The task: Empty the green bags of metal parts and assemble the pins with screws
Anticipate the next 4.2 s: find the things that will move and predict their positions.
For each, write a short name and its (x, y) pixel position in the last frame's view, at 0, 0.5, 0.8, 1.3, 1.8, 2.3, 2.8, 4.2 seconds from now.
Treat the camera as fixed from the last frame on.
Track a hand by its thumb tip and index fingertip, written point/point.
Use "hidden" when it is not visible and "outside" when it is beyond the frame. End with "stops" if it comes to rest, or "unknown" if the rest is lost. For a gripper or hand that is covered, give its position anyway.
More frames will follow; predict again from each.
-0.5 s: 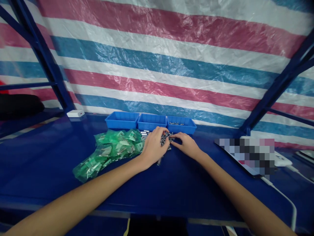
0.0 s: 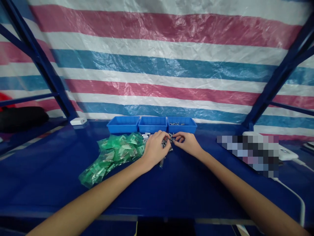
small metal screw: (173, 138) (172, 133) (169, 134) (170, 134) (170, 135) (170, 135) (179, 132) hidden
left hand: (168, 141)/(170, 140) (168, 136)/(169, 133) (168, 135)/(170, 136) (169, 136)/(169, 137) (169, 139)/(169, 139) (170, 137)/(169, 137) (172, 148)/(172, 146) (171, 150)/(172, 150)
right hand: (175, 142)/(173, 138) (173, 134)/(171, 131) (171, 137)/(167, 133) (171, 135)/(168, 132) (170, 137)/(170, 131) (171, 136)/(168, 133) (179, 134)/(178, 129) (175, 144)/(171, 140)

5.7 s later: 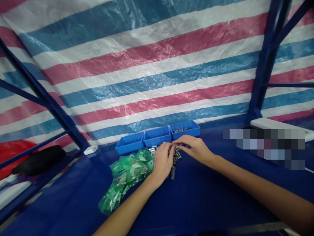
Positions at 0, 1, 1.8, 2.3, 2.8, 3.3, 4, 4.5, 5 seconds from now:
small metal screw: (175, 144) (174, 143) (181, 135) (185, 132) (187, 130) (188, 129) hidden hidden hidden
small metal screw: hidden hidden hidden hidden hidden hidden (177, 145) (176, 142) (180, 138)
left hand: (174, 147)/(176, 148) (175, 147)/(175, 146) (181, 158)/(179, 155) (180, 159)/(180, 156) (180, 159)/(181, 157) (179, 157)/(182, 157) (176, 149)/(179, 149) (175, 146)/(178, 141) (180, 156)/(179, 147)
right hand: (178, 147)/(173, 143) (178, 147)/(173, 143) (183, 136)/(180, 135) (186, 133)/(184, 133) (187, 132)/(186, 131) (188, 131)/(187, 130) (178, 146)/(175, 146) (177, 145)/(172, 143) (180, 139)/(180, 139)

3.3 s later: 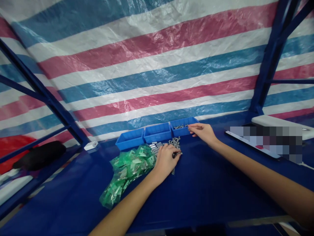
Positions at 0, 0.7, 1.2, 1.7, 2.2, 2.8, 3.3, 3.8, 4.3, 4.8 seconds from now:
small metal screw: hidden (177, 141) (176, 138) (181, 135) (185, 132) (184, 133) (188, 127) hidden hidden hidden
left hand: (179, 154)/(182, 153) (176, 146)/(179, 145) (176, 142)/(179, 138) (180, 152)/(180, 143) (181, 154)/(180, 151) (180, 156)/(185, 153) (184, 157)/(188, 152) (188, 155)/(190, 154) (174, 143)/(177, 143) (173, 142)/(176, 142)
right hand: (188, 127)/(188, 127) (179, 142)/(176, 143) (178, 141)/(173, 139) (181, 135)/(180, 135) (186, 131)/(185, 134) (185, 134)/(185, 134) (187, 128)/(186, 126) (183, 134)/(181, 121) (180, 169)/(171, 143) (183, 148)/(179, 145)

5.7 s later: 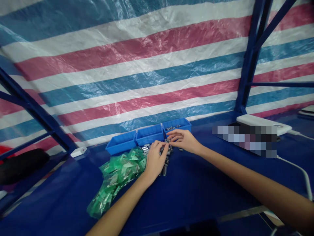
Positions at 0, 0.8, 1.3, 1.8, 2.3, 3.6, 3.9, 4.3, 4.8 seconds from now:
small metal screw: (168, 142) (167, 143) (166, 142) (170, 134) (176, 125) hidden hidden hidden hidden
small metal screw: hidden hidden hidden hidden hidden (169, 143) (168, 143) (166, 142) (176, 134)
left hand: (167, 145)/(170, 147) (167, 144)/(168, 149) (166, 144)/(169, 149) (166, 144)/(165, 139) (166, 145)/(166, 141) (169, 146)/(169, 144) (167, 145)/(168, 143) (167, 144)/(166, 147) (165, 143)/(165, 144)
right hand: (169, 144)/(166, 136) (168, 145)/(166, 144) (168, 143)/(165, 142) (170, 136)/(169, 136) (179, 128)/(177, 123) (169, 143)/(165, 139) (170, 145)/(164, 138) (168, 145)/(163, 143) (175, 133)/(176, 136)

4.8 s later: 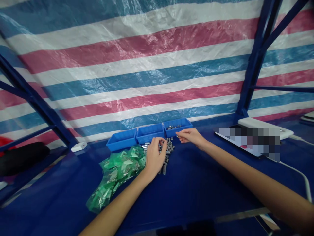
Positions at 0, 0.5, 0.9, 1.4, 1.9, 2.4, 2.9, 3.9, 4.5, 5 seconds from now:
small metal screw: hidden hidden hidden hidden (173, 142) (171, 139) (169, 140) (166, 140) (177, 133) (175, 138)
left hand: (166, 142)/(166, 143) (165, 143)/(166, 143) (165, 143)/(167, 143) (165, 144)/(166, 144) (166, 144)/(167, 144) (169, 147)/(170, 145) (168, 143)/(168, 144) (168, 144)/(167, 144) (175, 157)/(177, 154) (170, 155)/(175, 151)
right hand: (176, 133)/(177, 136) (176, 133)/(174, 128) (172, 156)/(167, 140) (171, 147)/(169, 139) (177, 145)/(170, 140) (172, 141)/(169, 135) (170, 139)/(167, 135) (169, 141)/(165, 140) (176, 132)/(176, 137) (174, 140)/(174, 138)

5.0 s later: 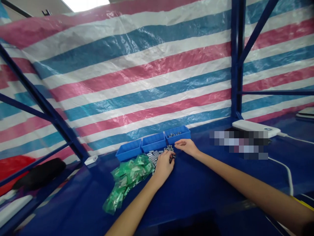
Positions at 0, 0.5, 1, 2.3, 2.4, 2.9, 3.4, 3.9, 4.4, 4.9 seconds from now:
small metal screw: (175, 144) (178, 138) hidden hidden hidden hidden hidden hidden hidden hidden
small metal screw: hidden hidden (171, 149) (171, 152) (170, 152) (169, 147) (169, 146) (168, 147) (167, 149) (176, 141)
small metal pin: hidden hidden hidden (169, 153) (168, 152) (166, 148) (167, 148) (167, 148) (166, 150) (175, 141)
left hand: (172, 160)/(176, 156) (173, 161)/(178, 157) (173, 160)/(173, 158) (171, 153)/(171, 150) (170, 151)/(170, 149) (169, 149)/(166, 144) (167, 149)/(168, 147) (168, 150)/(168, 148) (170, 152)/(169, 153) (174, 158)/(173, 156)
right hand: (175, 146)/(175, 144) (178, 139)/(178, 138) (172, 151)/(170, 148) (170, 155)/(170, 154) (170, 153)/(170, 153) (169, 149)/(167, 147) (169, 148)/(169, 145) (168, 147)/(168, 146) (168, 149)/(167, 150) (176, 142)/(176, 142)

